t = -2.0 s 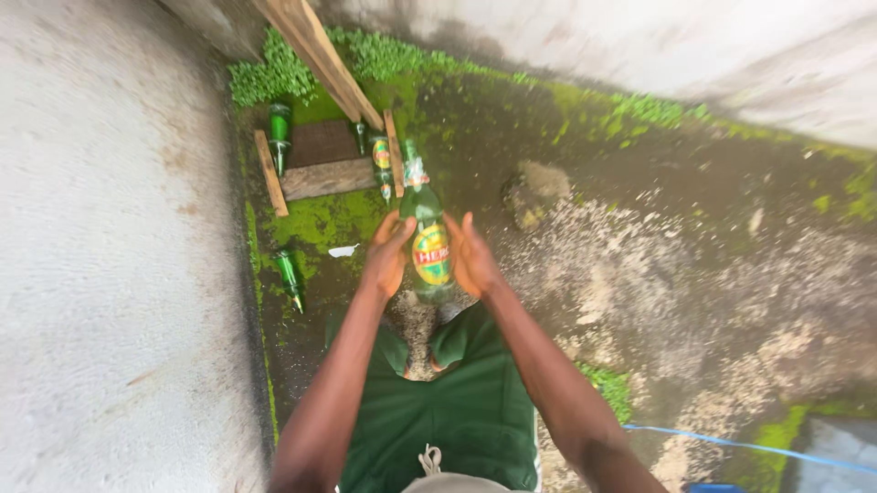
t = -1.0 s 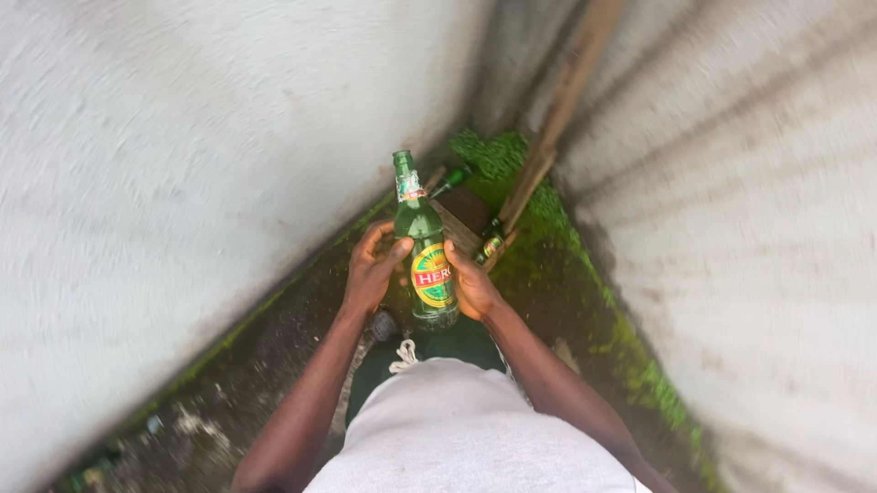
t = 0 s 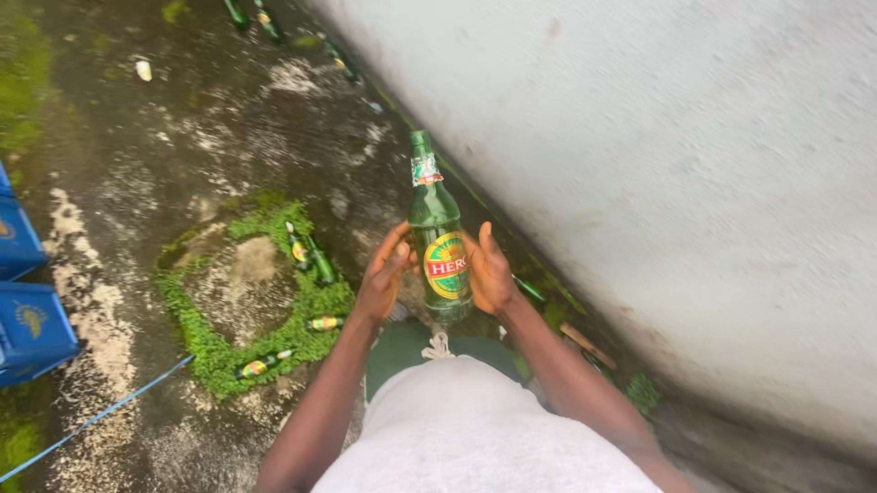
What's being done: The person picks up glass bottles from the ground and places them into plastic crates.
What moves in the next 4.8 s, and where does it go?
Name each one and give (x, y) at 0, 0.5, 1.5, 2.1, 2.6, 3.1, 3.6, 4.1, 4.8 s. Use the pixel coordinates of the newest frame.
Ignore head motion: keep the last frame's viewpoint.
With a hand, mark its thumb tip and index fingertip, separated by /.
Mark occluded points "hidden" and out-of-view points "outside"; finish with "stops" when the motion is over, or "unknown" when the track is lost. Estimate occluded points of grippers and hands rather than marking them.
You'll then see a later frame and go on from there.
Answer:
green Hero beer bottle: (440, 240) (299, 190) (228, 29) outside outside outside outside outside outside
left hand: (403, 247)/(415, 222) (276, 214)/(282, 187) (214, 38)/(216, 43) outside outside outside outside outside outside
right hand: (489, 224)/(429, 228) (333, 155)/(291, 183) outside/(222, 33) outside outside outside outside outside outside

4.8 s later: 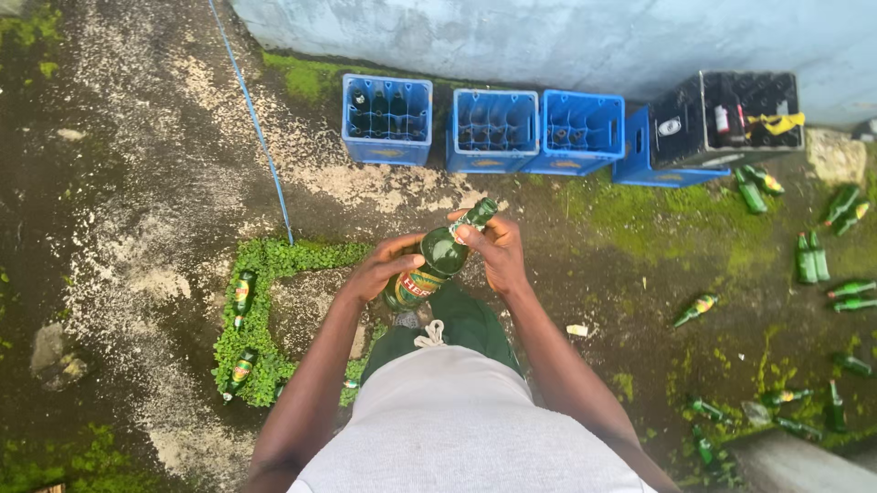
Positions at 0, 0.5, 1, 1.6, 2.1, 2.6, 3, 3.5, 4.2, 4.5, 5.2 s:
green Hero beer bottle: (438, 256) (452, 125) (398, 34) outside (396, 2) (393, 44) (393, 81) (396, 97) (391, 106) (394, 102) (382, 79)
left hand: (421, 261)/(435, 240) (431, 152)/(438, 139) (384, 67)/(392, 59) (353, 17)/(357, 3) (399, 68)/(393, 34) (402, 96)/(400, 69) (395, 120)/(397, 100) (394, 122)/(398, 109) (392, 114)/(395, 117) (397, 108)/(399, 108) (439, 42)/(454, 36)
right hand: (462, 231)/(454, 220) (471, 102)/(461, 100) (422, 29)/(418, 29) (384, 4)/outside (411, 23)/(416, 14) (403, 60)/(410, 52) (398, 92)/(405, 84) (397, 104)/(402, 97) (396, 114)/(397, 105) (400, 114)/(397, 104) (384, 125)/(378, 121)

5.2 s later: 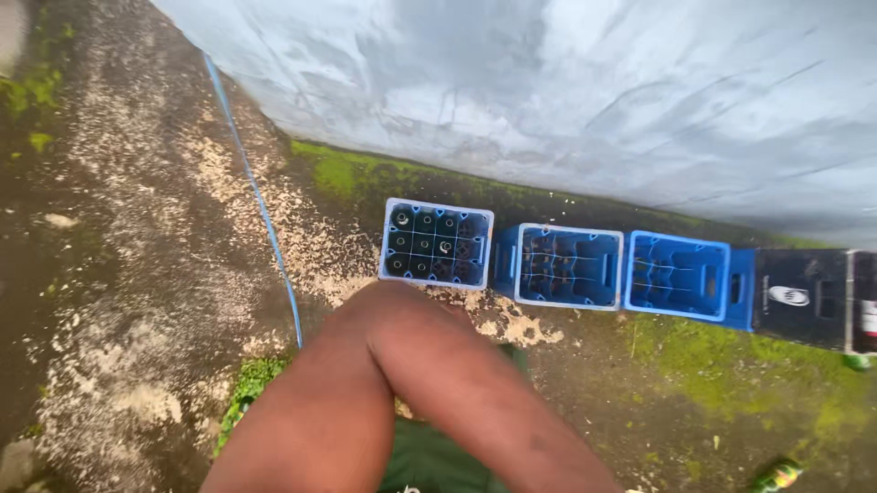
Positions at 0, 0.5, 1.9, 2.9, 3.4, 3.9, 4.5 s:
right hand: (442, 312)/(434, 303) (497, 385)/(486, 368) unknown

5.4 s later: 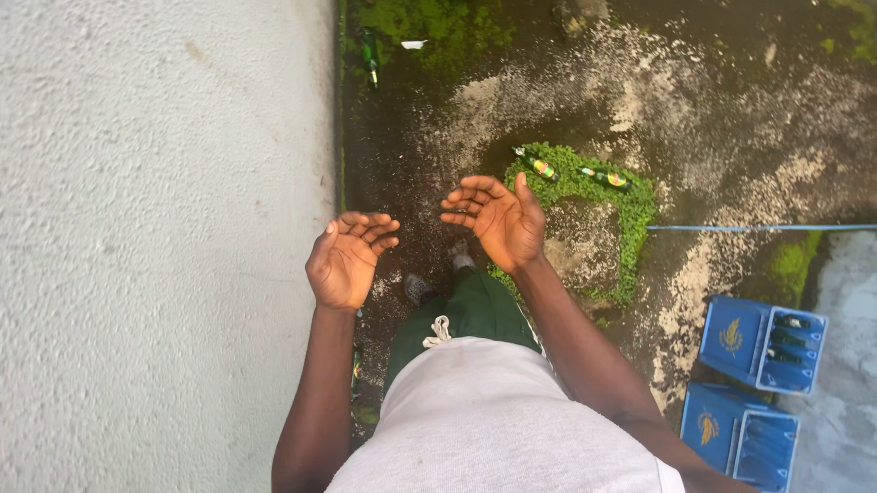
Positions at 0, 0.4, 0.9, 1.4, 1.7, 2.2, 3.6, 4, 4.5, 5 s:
left hand: (331, 223)/(363, 222) (354, 173)/(386, 174) (400, 59)/(433, 62) (460, 19)/(488, 24) (474, 7)/(502, 13) outside outside outside outside outside
right hand: (526, 175)/(467, 184) (539, 129)/(477, 135) (589, 34)/(523, 46) outside/(562, 14) outside/(568, 6) outside outside outside outside outside

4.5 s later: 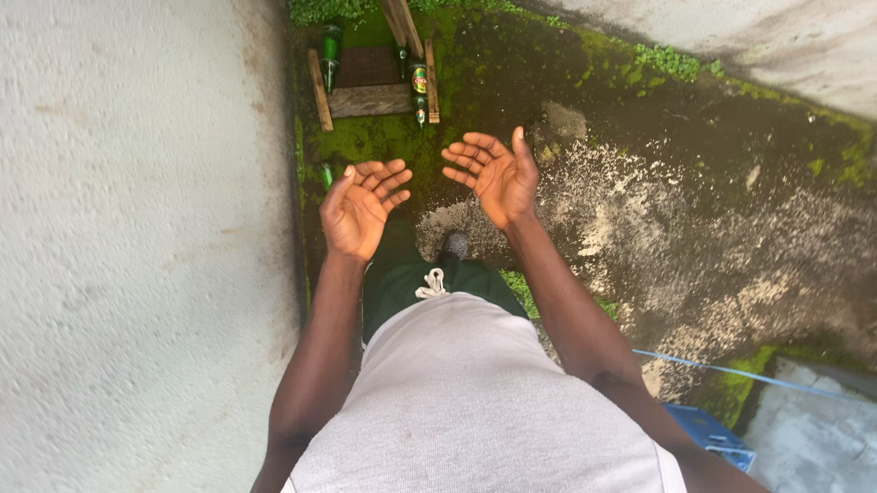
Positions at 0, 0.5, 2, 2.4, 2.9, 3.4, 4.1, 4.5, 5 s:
green Hero beer bottle: (419, 86) (419, 86) (419, 86) (419, 86) (418, 88) (423, 84) (442, 101) (420, 87) (375, 73)
left hand: (347, 171)/(378, 167) (278, 33)/(314, 40) (394, 68)/(406, 81) (402, 69)/(412, 79) (400, 71)/(406, 80) (395, 69)/(395, 79) (427, 100)/(442, 109) (398, 70)/(429, 82) (336, 66)/(384, 65)
right hand: (525, 130)/(467, 138) (508, 53)/(451, 52) (449, 84)/(439, 102) (430, 103)/(431, 112) (414, 112)/(418, 118) (444, 93)/(445, 95) (464, 44)/(443, 45) (437, 5)/(406, 15) outside

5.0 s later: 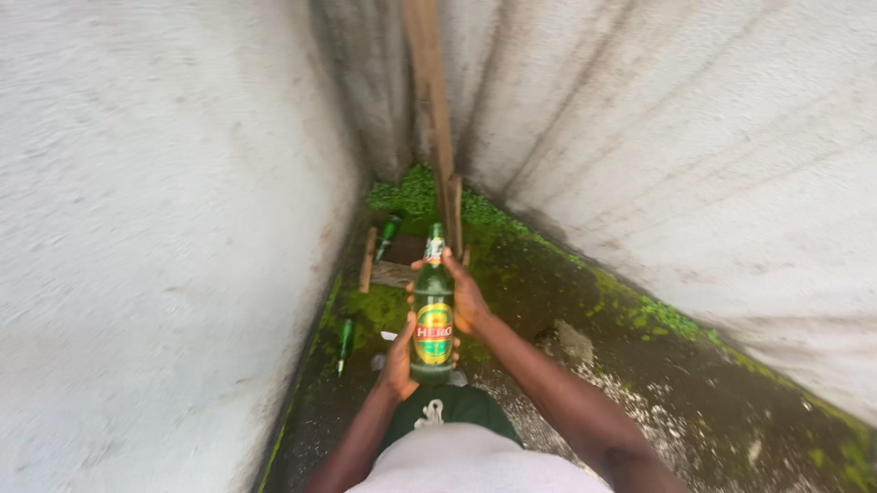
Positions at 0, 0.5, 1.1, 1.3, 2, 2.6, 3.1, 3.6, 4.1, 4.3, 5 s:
green Hero beer bottle: (433, 312) (316, 345) outside outside outside outside outside outside outside outside hidden
left hand: (408, 317)/(445, 323) (313, 335)/(358, 326) (337, 475)/(353, 424) outside/(382, 470) outside outside outside outside outside outside outside
right hand: (448, 251)/(414, 269) (337, 255)/(313, 286) (262, 429)/(285, 465) outside outside outside outside outside outside outside outside

